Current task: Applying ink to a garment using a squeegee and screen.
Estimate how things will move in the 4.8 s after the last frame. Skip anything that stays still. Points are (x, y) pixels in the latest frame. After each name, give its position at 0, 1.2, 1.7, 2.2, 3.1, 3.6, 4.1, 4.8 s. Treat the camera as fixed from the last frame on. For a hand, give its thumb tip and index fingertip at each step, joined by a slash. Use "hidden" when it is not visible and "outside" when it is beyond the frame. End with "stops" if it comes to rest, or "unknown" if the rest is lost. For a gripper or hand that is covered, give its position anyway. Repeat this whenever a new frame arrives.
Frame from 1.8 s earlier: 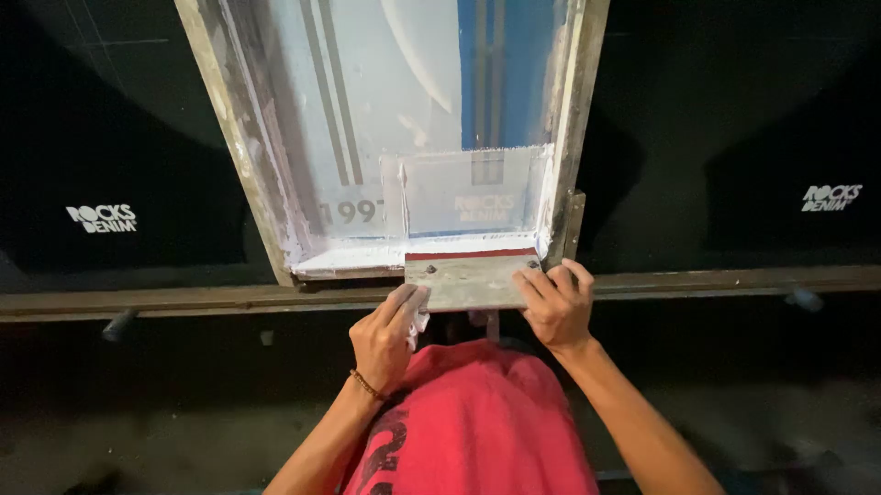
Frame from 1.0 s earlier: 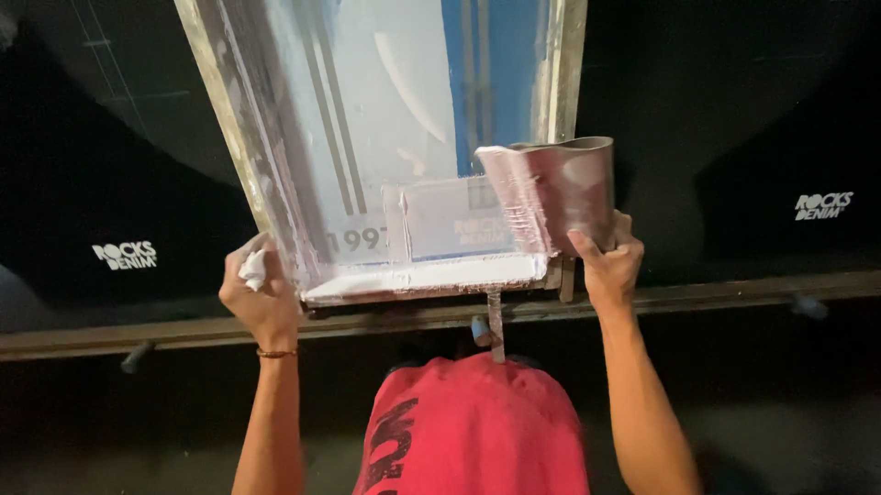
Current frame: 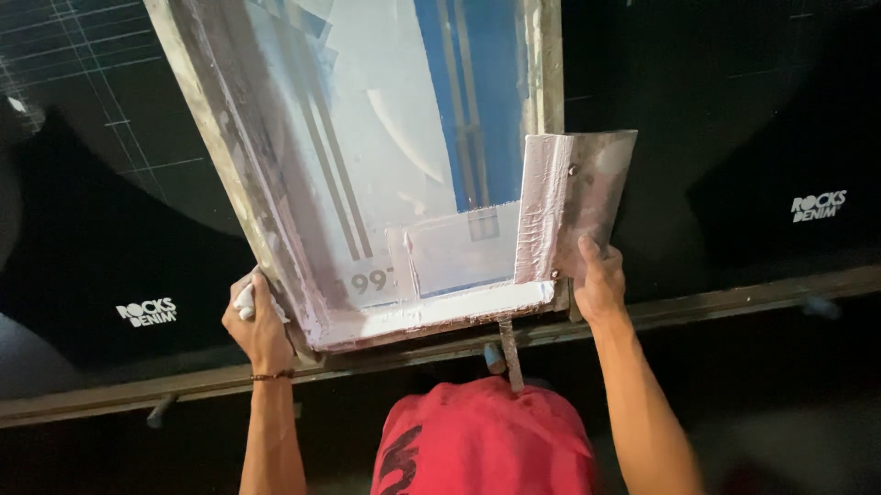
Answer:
metal squeegee with red blade: (574, 206) (560, 185) (587, 183) (572, 200) (558, 201) (553, 204) (472, 277) (477, 285)
framed printing screen: (388, 162) (388, 177) (403, 187) (399, 186) (400, 190) (399, 195) (389, 208) (389, 208)
small crumpled white rag: (246, 301) (257, 287) (267, 286) (268, 285) (269, 286) (250, 297) (364, 321) (422, 297)
left hand: (261, 277)/(266, 271) (241, 257)/(252, 245) (262, 259)/(264, 246) (263, 259)/(256, 241) (266, 259)/(260, 243) (223, 272)/(246, 262) (399, 288)/(383, 267) (419, 296)/(418, 285)
right hand: (573, 225)/(570, 242) (581, 216)/(585, 239) (596, 212)/(594, 228) (580, 228)/(575, 242) (569, 224)/(571, 244) (555, 237)/(564, 256) (503, 290)/(526, 275) (509, 294)/(539, 272)

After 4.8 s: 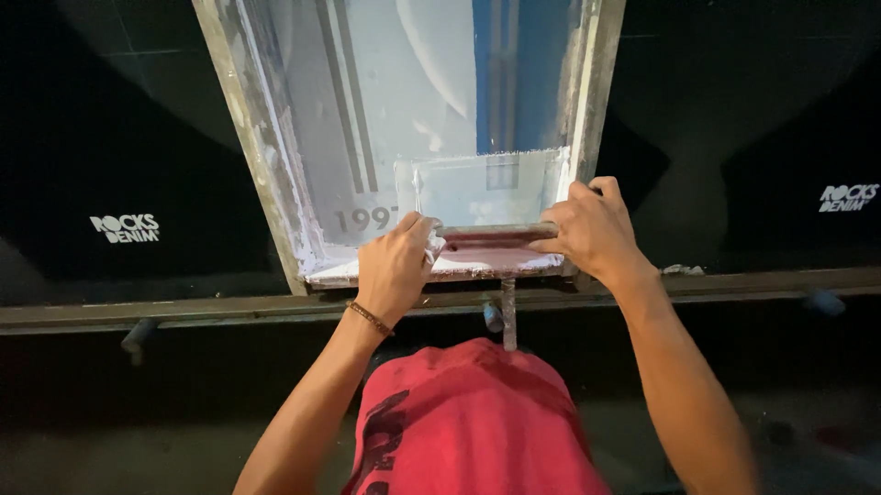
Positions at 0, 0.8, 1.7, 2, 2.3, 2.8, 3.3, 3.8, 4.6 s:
metal squeegee with red blade: (496, 241) (486, 202) (490, 210) (487, 224) (484, 265) (485, 284) (483, 295) (508, 245) (603, 182)
framed printing screen: (420, 135) (420, 135) (420, 135) (420, 135) (420, 135) (420, 135) (420, 135) (420, 135) (404, 102)
small crumpled white rag: (434, 246) (419, 243) (422, 261) (420, 280) (426, 315) (428, 327) (423, 341) (327, 284) (229, 232)
left hand: (431, 244)/(431, 232) (425, 222)/(428, 207) (423, 227)/(428, 219) (417, 258)/(428, 237) (422, 296)/(428, 283) (423, 311)/(431, 297) (421, 319)/(427, 309) (346, 255)/(338, 242) (243, 209)/(241, 193)
right hand: (527, 254)/(564, 235) (514, 205)/(540, 187) (550, 200)/(548, 199) (556, 230)/(540, 219) (549, 274)/(532, 258) (556, 288)/(530, 274) (553, 292)/(527, 288) (546, 249)/(566, 260) (596, 216)/(589, 217)

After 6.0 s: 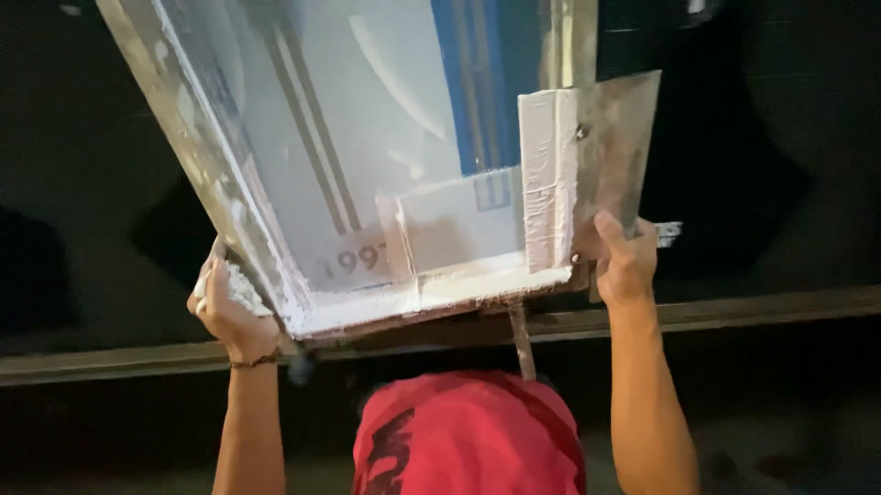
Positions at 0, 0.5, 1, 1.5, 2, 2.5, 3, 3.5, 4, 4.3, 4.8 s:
metal squeegee with red blade: (585, 173) (602, 172) (600, 177) (594, 187) (579, 185) (581, 198) (589, 195) (593, 172) (605, 170) (563, 193) (489, 266)
framed printing screen: (385, 154) (393, 169) (395, 162) (393, 164) (392, 162) (387, 164) (386, 180) stops
small crumpled white rag: (234, 290) (234, 294) (247, 286) (248, 287) (246, 284) (202, 312) (308, 315) (408, 299) (355, 292) (369, 282) (418, 276)
left hand: (223, 256)/(229, 235) (235, 257)/(224, 239) (239, 255)/(234, 234) (240, 256)/(234, 234) (244, 253)/(236, 232) (160, 295)/(175, 276) (288, 307)/(322, 302) (425, 293)/(424, 281) (365, 263)/(376, 259) (391, 256)/(386, 250) (430, 277)/(425, 255)
right hand: (606, 221)/(603, 221) (598, 209)/(601, 242) (600, 215)/(595, 232) (593, 222)/(592, 245) (582, 213)/(601, 257) (580, 230)/(604, 270) (592, 254)/(586, 248) (581, 241)/(581, 227) (599, 218)/(594, 221) (578, 235)/(596, 233) (514, 267)/(542, 248)

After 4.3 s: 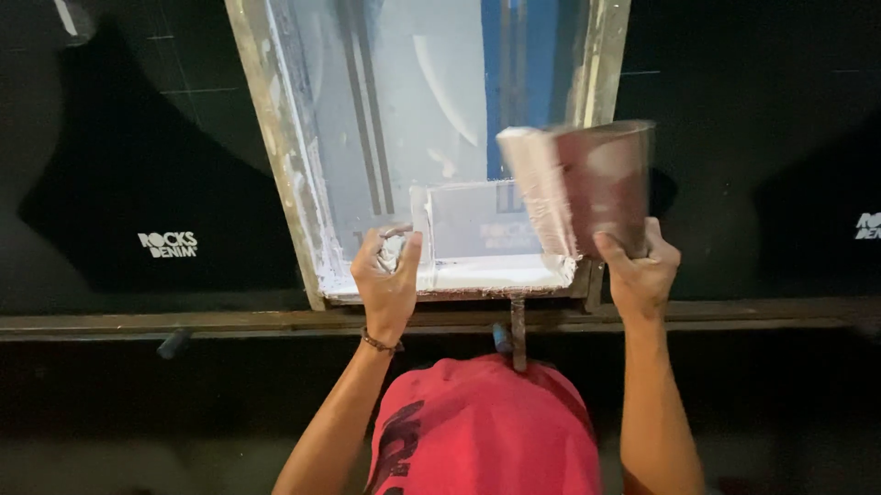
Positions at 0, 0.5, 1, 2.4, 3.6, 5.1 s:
metal squeegee with red blade: (581, 193) (503, 254) (494, 259) (490, 285) (494, 299) (623, 214)
small crumpled white rag: (392, 252) (436, 257) (432, 258) (434, 324) (437, 338) (261, 270)
left hand: (416, 231)/(412, 225) (447, 258)/(445, 238) (438, 260)/(433, 247) (434, 303)/(440, 299) (440, 317)/(440, 320) (265, 256)/(263, 240)
right hand: (590, 233)/(608, 233) (527, 258)/(555, 244) (523, 266)/(553, 252) (553, 284)/(542, 282) (552, 298)/(541, 292) (609, 254)/(612, 245)

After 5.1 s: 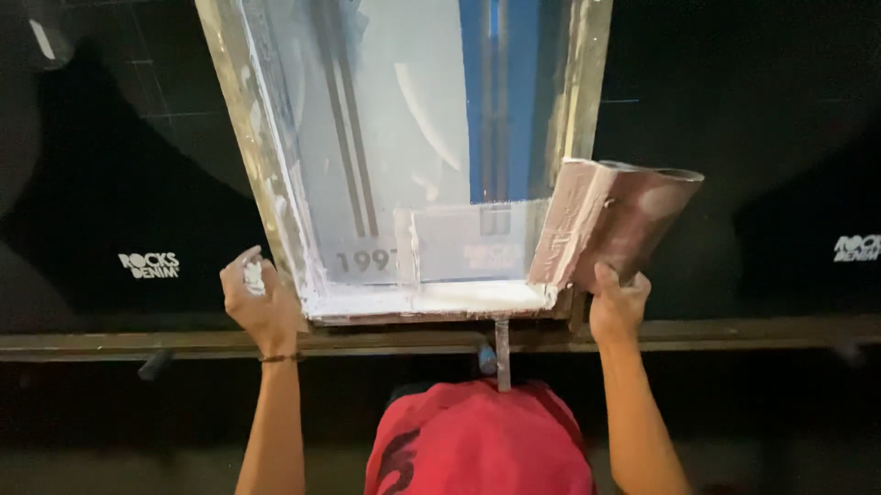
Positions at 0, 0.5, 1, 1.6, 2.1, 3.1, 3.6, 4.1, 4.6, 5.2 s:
metal squeegee with red blade: (614, 227) (606, 215) (599, 215) (580, 203) (589, 195) (599, 202) (593, 209) (586, 207) (588, 207) (526, 235)
small crumpled white rag: (255, 276) (259, 252) (259, 257) (262, 251) (267, 247) (265, 249) (266, 251) (265, 248) (264, 246) (239, 257)
left hand: (259, 263)/(257, 247) (268, 244)/(261, 219) (272, 248)/(262, 219) (270, 242)/(258, 212) (277, 237)/(266, 206) (275, 231)/(259, 197) (273, 235)/(257, 204) (272, 234)/(255, 201) (273, 230)/(256, 194) (255, 237)/(257, 218)
right hand: (601, 266)/(604, 257) (596, 244)/(590, 248) (594, 241)/(592, 267) (578, 228)/(592, 264) (595, 227)/(602, 251) (595, 236)/(592, 251) (589, 240)/(587, 268) (587, 241)/(590, 268) (588, 239)/(595, 275) (551, 251)/(569, 241)

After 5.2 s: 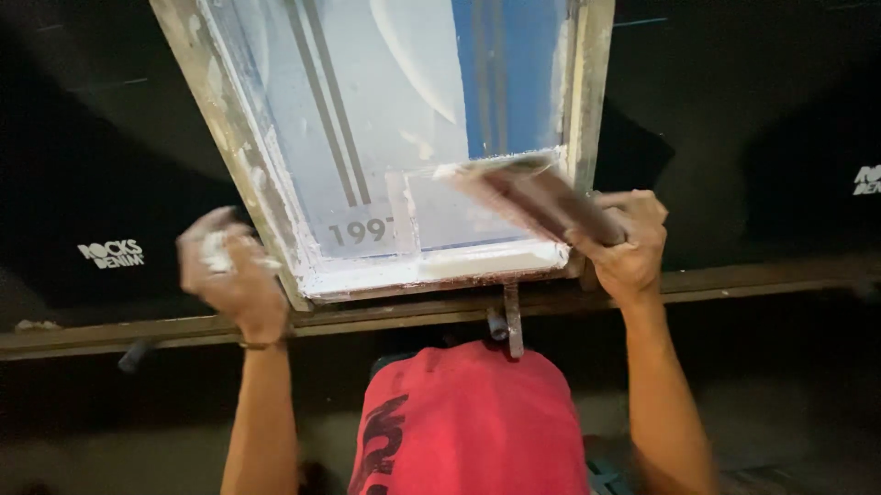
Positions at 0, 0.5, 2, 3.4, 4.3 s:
metal squeegee with red blade: (534, 202) (487, 247) (483, 255) (488, 292) (482, 306)
small crumpled white rag: (220, 252) (417, 260) (417, 308) (424, 339) (410, 347)
left hand: (235, 228)/(235, 207) (434, 253)/(426, 238) (418, 281)/(430, 266) (421, 326)/(435, 301) (420, 338)/(428, 309)
right hand: (562, 219)/(582, 206) (525, 246)/(548, 225) (542, 247)/(537, 246) (544, 294)/(538, 277) (536, 297)/(539, 290)

